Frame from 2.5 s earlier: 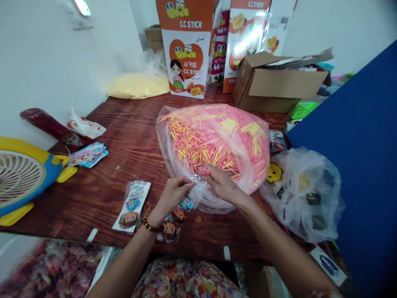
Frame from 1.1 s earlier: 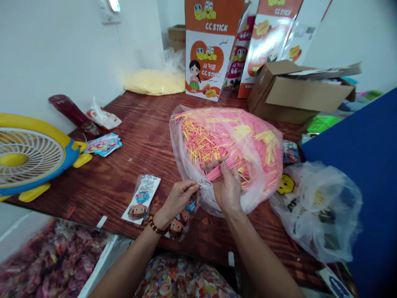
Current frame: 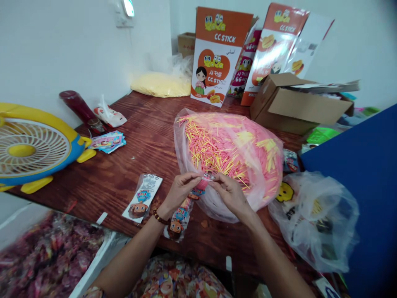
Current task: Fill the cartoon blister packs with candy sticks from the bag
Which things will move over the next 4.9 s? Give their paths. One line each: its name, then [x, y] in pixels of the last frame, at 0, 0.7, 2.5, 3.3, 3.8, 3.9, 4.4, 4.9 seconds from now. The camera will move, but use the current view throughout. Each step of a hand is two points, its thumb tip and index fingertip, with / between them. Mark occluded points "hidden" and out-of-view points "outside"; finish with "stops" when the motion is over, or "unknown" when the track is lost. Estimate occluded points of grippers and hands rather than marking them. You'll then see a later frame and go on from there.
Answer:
clear cartoon candy pack: [198, 189] [181, 215] [199, 215] stops
clear cartoon candy pack: [143, 198] [143, 198] [142, 194] [146, 190] [158, 190] [164, 192] [175, 195] [190, 201]
bunch of pink candy sticks: [202, 184] [185, 203] [186, 202] [186, 202] [186, 202] [186, 202] [186, 202] hidden
left hand: [200, 180]/[202, 180] [181, 197]/[183, 196] [141, 180]/[137, 180] [146, 179]/[141, 177] [157, 179]/[154, 177] [165, 180]/[160, 178] [175, 183]/[172, 182] [193, 186]/[190, 188]
right hand: [209, 182]/[209, 183] [191, 199]/[191, 204] [227, 168]/[223, 168] [223, 160]/[228, 165] [226, 166]/[225, 166] [222, 172]/[221, 173] [227, 171]/[229, 177] [224, 178]/[223, 177]

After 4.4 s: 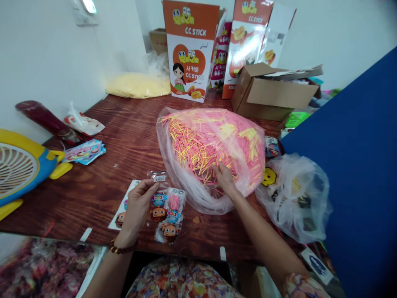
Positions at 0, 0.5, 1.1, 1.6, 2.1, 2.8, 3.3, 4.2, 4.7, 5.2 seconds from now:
clear cartoon candy pack: [159, 197] [174, 201] [184, 200] [180, 203] [183, 201] [186, 189] [184, 183] [176, 191] [174, 193] [175, 196]
bunch of pink and yellow candy sticks: hidden [215, 176] [215, 172] [197, 176] [205, 170] [191, 180] [188, 177] [180, 179] [177, 183] [177, 186]
left hand: [159, 184]/[156, 184] [177, 185]/[175, 187] [192, 184]/[188, 188] [191, 189]/[186, 196] [189, 189]/[190, 194] [191, 180]/[192, 182] [186, 175]/[188, 175] [185, 187]/[184, 184] [181, 190]/[182, 187] [179, 196]/[179, 193]
right hand: [212, 165]/[215, 170] [211, 172]/[210, 172] [215, 165]/[212, 165] [195, 181]/[194, 182] [208, 163]/[205, 163] [194, 172]/[189, 160] [198, 173]/[191, 166] [187, 178]/[188, 178] [179, 185]/[182, 184] [184, 184]/[184, 184]

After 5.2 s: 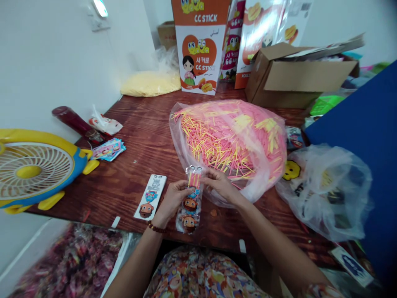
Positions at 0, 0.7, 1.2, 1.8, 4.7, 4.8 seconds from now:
clear cartoon candy pack: [193, 189] [195, 190] [195, 192] [194, 193] [195, 214] [195, 214]
bunch of pink and yellow candy sticks: [194, 180] [196, 181] [197, 184] [198, 184] [193, 195] [193, 195]
right hand: [201, 178]/[201, 177] [219, 167]/[217, 169] [216, 157]/[216, 149] [203, 166]/[204, 167] [226, 156]/[227, 160] [226, 159]/[228, 162]

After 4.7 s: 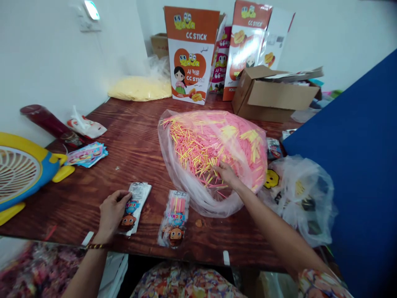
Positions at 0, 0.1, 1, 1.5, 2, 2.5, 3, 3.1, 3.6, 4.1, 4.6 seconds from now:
clear cartoon candy pack: hidden hidden [161, 199] [178, 201] [181, 203] [184, 203] [185, 202] [185, 198] [188, 187] [188, 185] [179, 199]
bunch of pink and yellow candy sticks: hidden hidden [217, 177] [215, 178] [199, 176] [212, 172] [203, 175] [198, 180] [193, 181] [191, 179] [182, 188]
right hand: [212, 165]/[213, 169] [212, 168]/[214, 171] [214, 177]/[214, 178] [213, 176]/[212, 176] [199, 181]/[196, 181] [214, 164]/[211, 163] [200, 172]/[193, 172] [197, 174]/[191, 167] [199, 180]/[196, 171] [196, 175]/[196, 177] [186, 185]/[186, 185]

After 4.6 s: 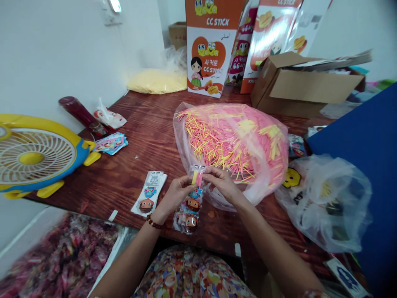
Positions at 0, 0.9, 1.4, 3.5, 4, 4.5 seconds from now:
clear cartoon candy pack: [195, 189] [187, 205] [188, 207] stops
bunch of pink and yellow candy sticks: [197, 179] [188, 195] [190, 196] stops
left hand: [199, 185]/[199, 185] [192, 204]/[189, 199] [184, 203]/[182, 191] unknown
right hand: [203, 176]/[202, 176] [193, 196]/[194, 199] [198, 196]/[197, 197] [229, 157]/[226, 159] [227, 154]/[228, 159] [234, 150]/[234, 155]

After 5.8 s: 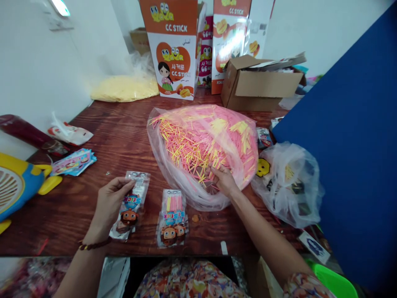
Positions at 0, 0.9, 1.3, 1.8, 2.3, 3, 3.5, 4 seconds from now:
clear cartoon candy pack: [132, 199] [146, 194] [146, 194] [146, 194] [146, 194] [148, 191] [149, 189] [145, 194]
bunch of pink and yellow candy sticks: [215, 166] [214, 175] [224, 174] hidden hidden [204, 173] [205, 171] [210, 172]
left hand: [136, 183]/[131, 182] [212, 169]/[212, 171] [219, 167]/[220, 172] [291, 168]/[292, 171] [270, 216]/[274, 213] [145, 192]/[147, 188] [153, 182]/[147, 180] [148, 179]/[147, 182]
right hand: [210, 168]/[209, 165] [211, 178]/[208, 181] [223, 178]/[219, 180] unknown

